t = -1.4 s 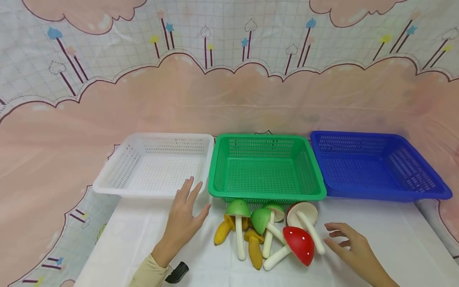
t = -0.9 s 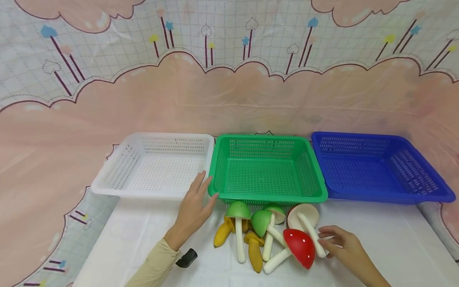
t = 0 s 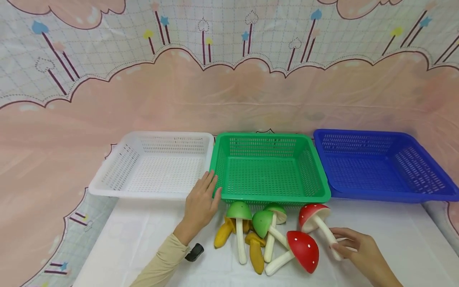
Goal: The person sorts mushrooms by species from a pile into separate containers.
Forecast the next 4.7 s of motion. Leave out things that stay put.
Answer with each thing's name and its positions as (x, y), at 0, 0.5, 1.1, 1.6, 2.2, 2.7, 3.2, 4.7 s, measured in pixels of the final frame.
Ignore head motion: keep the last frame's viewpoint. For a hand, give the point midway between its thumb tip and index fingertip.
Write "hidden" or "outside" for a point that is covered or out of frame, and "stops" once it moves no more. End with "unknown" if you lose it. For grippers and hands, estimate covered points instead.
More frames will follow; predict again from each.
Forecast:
red spotted toy mushroom: (319, 222) (326, 220) (337, 204) (344, 186) (349, 170) (348, 160) (346, 154) (340, 169)
right hand: (325, 237) (332, 237) (342, 222) (348, 205) (351, 187) (350, 174) (347, 165) (341, 179)

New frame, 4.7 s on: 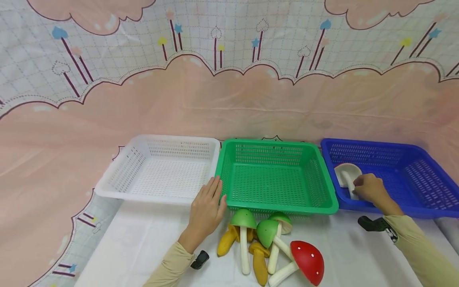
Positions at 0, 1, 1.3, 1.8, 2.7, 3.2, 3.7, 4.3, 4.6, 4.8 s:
red spotted toy mushroom: (302, 264) (302, 264) (302, 264) (302, 264) (301, 263) (303, 263) (316, 258) (333, 247) (339, 243) (344, 239)
right hand: (350, 188) (350, 188) (349, 193) (337, 216) (300, 251) (299, 253) (313, 247) (331, 236) (338, 231) (343, 228)

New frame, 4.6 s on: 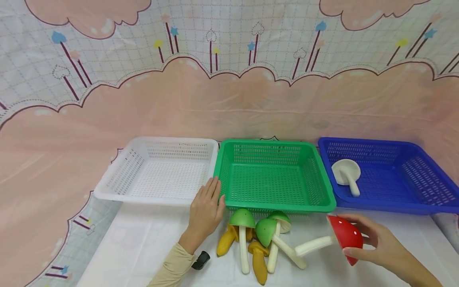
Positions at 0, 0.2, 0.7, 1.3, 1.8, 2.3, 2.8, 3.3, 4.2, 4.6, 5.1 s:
red spotted toy mushroom: (339, 240) (343, 236) (356, 225) (375, 210) (389, 197) (402, 183) (408, 179) (403, 177) (383, 190) (379, 191) (378, 190)
right hand: (337, 228) (342, 225) (356, 215) (374, 202) (390, 188) (407, 172) (413, 168) (409, 170) (392, 181) (384, 184) (384, 184)

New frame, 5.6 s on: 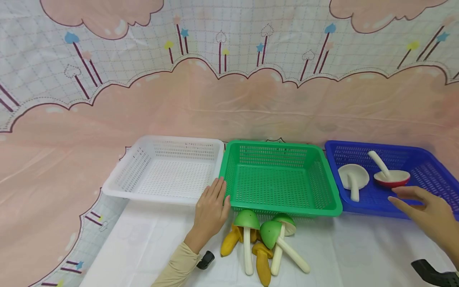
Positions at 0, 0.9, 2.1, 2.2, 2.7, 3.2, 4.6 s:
green-capped toy mushroom: (281, 243) (281, 243) (281, 243) (282, 241) (283, 240) (285, 237) (286, 199)
right hand: (386, 194) (355, 217) (294, 251) (291, 253) (290, 254) (295, 250) (299, 210)

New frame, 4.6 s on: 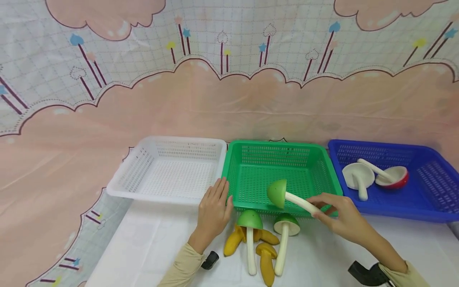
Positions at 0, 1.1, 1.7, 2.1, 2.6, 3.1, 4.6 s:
green-capped toy mushroom: (290, 198) (278, 188) (274, 190) (273, 194) (274, 197) stops
right hand: (303, 208) (291, 194) (285, 194) (283, 196) (284, 197) (284, 193) (292, 220)

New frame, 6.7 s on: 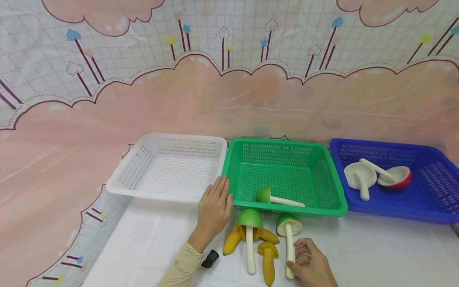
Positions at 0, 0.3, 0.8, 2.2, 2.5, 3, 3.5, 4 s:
green-capped toy mushroom: (290, 240) (293, 242) (292, 240) (295, 210) (294, 202) (291, 190) (284, 180) (282, 177)
right hand: (286, 254) (290, 258) (296, 257) (307, 226) (306, 218) (303, 205) (296, 193) (293, 189)

